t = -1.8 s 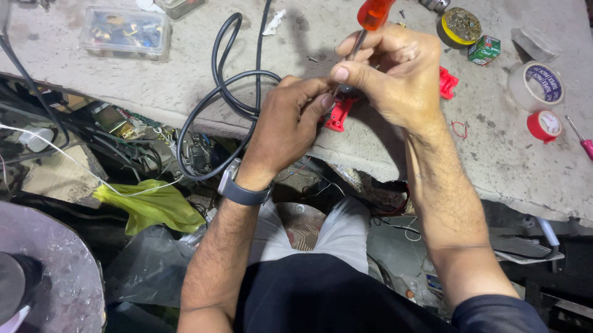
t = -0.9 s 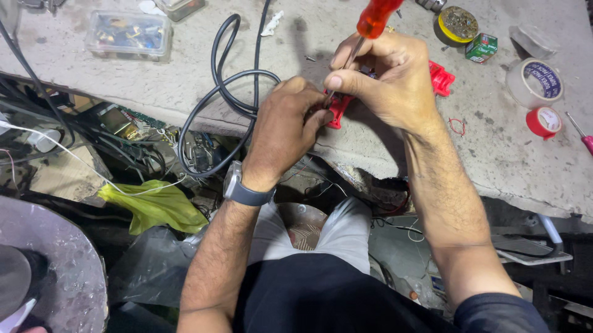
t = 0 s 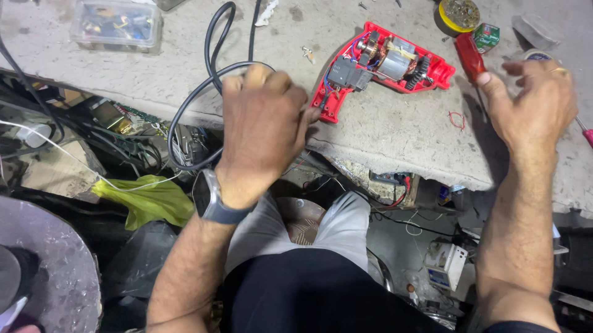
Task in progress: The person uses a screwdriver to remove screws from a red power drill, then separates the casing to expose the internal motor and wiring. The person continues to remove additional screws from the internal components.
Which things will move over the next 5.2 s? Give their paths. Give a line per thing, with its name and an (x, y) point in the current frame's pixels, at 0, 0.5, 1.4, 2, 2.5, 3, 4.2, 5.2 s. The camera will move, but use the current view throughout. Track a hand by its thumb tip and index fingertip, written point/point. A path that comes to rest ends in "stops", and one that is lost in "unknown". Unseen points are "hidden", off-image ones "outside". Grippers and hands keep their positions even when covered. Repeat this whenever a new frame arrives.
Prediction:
large red-handled screwdriver: (478, 79) (462, 80) stops
open red drill casing with motor: (380, 67) (375, 64) (372, 60) (369, 41) (354, 20) (359, 32) (324, 23) (348, 48)
black power cord: (215, 85) (216, 90) (197, 72) (196, 58) (186, 40) (186, 51) (159, 38) (171, 64)
dark grey trigger switch: (348, 75) (341, 78) (341, 65) (337, 49) (321, 29) (326, 42) (306, 41) (322, 68)
left hand: (314, 110)/(302, 103) (310, 129)/(302, 114) (291, 86)/(294, 81) (313, 44)/(309, 46) (303, 34)/(300, 29) (307, 33)/(300, 38) (280, 47)/(278, 43) (270, 67)/(274, 21)
right hand: (478, 80)/(502, 73) (339, 118)/(322, 64) (335, 111)/(339, 31) (337, 87)/(339, 28) (327, 60)/(332, 12) (329, 76)/(337, 42) (300, 63)/(312, 30) (337, 62)/(327, 47)

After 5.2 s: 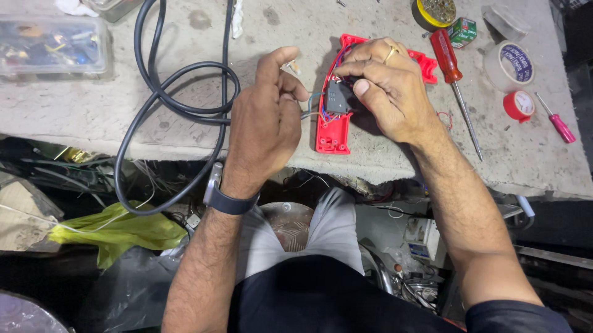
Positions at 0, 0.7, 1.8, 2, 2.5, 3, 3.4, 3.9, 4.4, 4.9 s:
large red-handled screwdriver: (454, 81) (454, 81) (454, 81) (454, 81) (454, 81) (454, 81) (454, 81) (454, 81) (454, 81) (439, 84)
open red drill casing with motor: (366, 74) (377, 97) (380, 78) (376, 79) (374, 77) (369, 76) (368, 74) (365, 70) (357, 70) (355, 73)
black power cord: (176, 106) (180, 125) (194, 112) (192, 113) (191, 115) (185, 116) (187, 114) (179, 104) (170, 93) (164, 104)
dark grey trigger switch: (341, 97) (349, 115) (353, 84) (351, 92) (349, 90) (354, 91) (355, 84) (355, 72) (341, 56) (332, 61)
left hand: (286, 99)/(291, 52) (317, 133)/(322, 123) (324, 78)/(319, 77) (326, 86)/(321, 83) (323, 86)/(320, 85) (332, 101)/(335, 84) (330, 83)/(332, 73) (335, 61)/(329, 57) (319, 38)/(315, 39) (314, 84)/(309, 60)
right hand: (357, 90)/(342, 73) (483, 108)/(482, 101) (360, 95)/(359, 73) (357, 94)/(357, 79) (351, 117)/(356, 81) (360, 100)/(357, 78) (363, 95)/(357, 76) (366, 81)/(365, 75) (358, 37)/(364, 48) (456, 44)/(469, 41)

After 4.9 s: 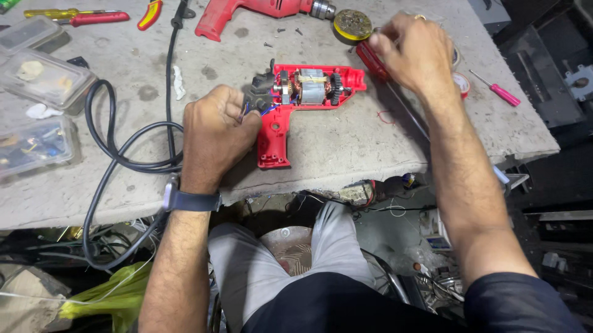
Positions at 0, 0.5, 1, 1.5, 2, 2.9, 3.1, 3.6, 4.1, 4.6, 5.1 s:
large red-handled screwdriver: (385, 80) (448, 35) (370, 106) (361, 131) (360, 159) (346, 154) (324, 157) (325, 149) (317, 157) (367, 152) (420, 119)
black power cord: (128, 162) (132, 158) (135, 158) (132, 160) (120, 167) (117, 169) (110, 170) (107, 176) (105, 178) (107, 179) (115, 178)
dark grey trigger switch: (261, 91) (256, 96) (259, 97) (261, 94) (252, 110) (243, 109) (237, 110) (234, 113) (236, 117) (248, 120) (262, 121)
left hand: (254, 112)/(245, 95) (262, 120)/(248, 69) (266, 124)/(249, 69) (263, 122)/(241, 81) (256, 128)/(248, 116) (245, 133)/(233, 124) (240, 134)/(229, 125) (241, 136)/(227, 124) (241, 138)/(227, 128) (253, 144)/(232, 129) (255, 148)/(247, 142)
right hand: (374, 47)/(386, 41) (428, 55)/outside (391, 114)/(459, 84) (385, 138)/(423, 112) (369, 167)/(368, 173) (352, 171)/(343, 142) (349, 160)/(315, 146) (338, 165)/(318, 139) (316, 159)/(320, 163) (350, 154)/(370, 148) (369, 117)/(387, 89)

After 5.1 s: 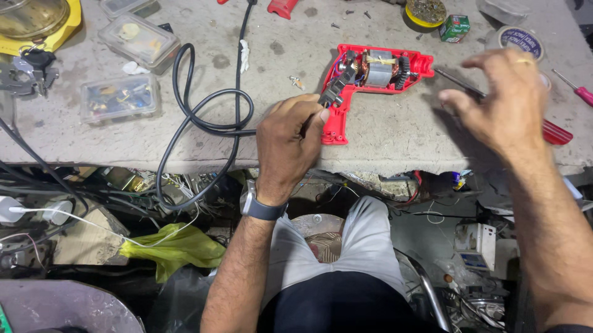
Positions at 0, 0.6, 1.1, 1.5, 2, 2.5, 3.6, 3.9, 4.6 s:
large red-handled screwdriver: (500, 105) (519, 101) (519, 101) (519, 101) (519, 101) (519, 101) (468, 147) (439, 150) (430, 149)
open red drill casing with motor: (369, 76) (373, 72) (377, 68) (377, 69) (376, 66) (381, 69) (397, 75) stops
black power cord: (200, 124) (213, 117) (215, 116) (210, 120) (209, 113) (213, 115) (218, 119) (215, 121) (207, 124)
dark grey trigger switch: (337, 87) (341, 91) (348, 87) (359, 84) (357, 63) (353, 61) (358, 68) (356, 70) (345, 72)
left hand: (325, 113)/(319, 107) (327, 111)/(324, 105) (319, 96)/(316, 95) (329, 90)/(317, 84) (336, 79)/(327, 83) (335, 81)/(343, 40) (343, 74)/(334, 76) (341, 77)/(330, 83) (336, 85)/(324, 87)
right hand: (439, 100)/(466, 71) (347, 112)/(341, 84) (355, 110)/(350, 80) (365, 96)/(365, 77) (367, 54)/(358, 49) (359, 47)/(348, 37) (465, 162)/(473, 137) (435, 165)/(438, 141) (440, 159)/(427, 144)

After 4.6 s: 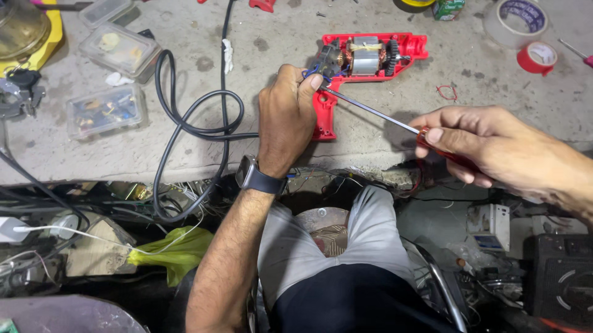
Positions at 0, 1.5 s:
large red-handled screwdriver: (422, 134) (424, 99)
right hand: (433, 143)/(420, 129) (394, 101)/(405, 102)

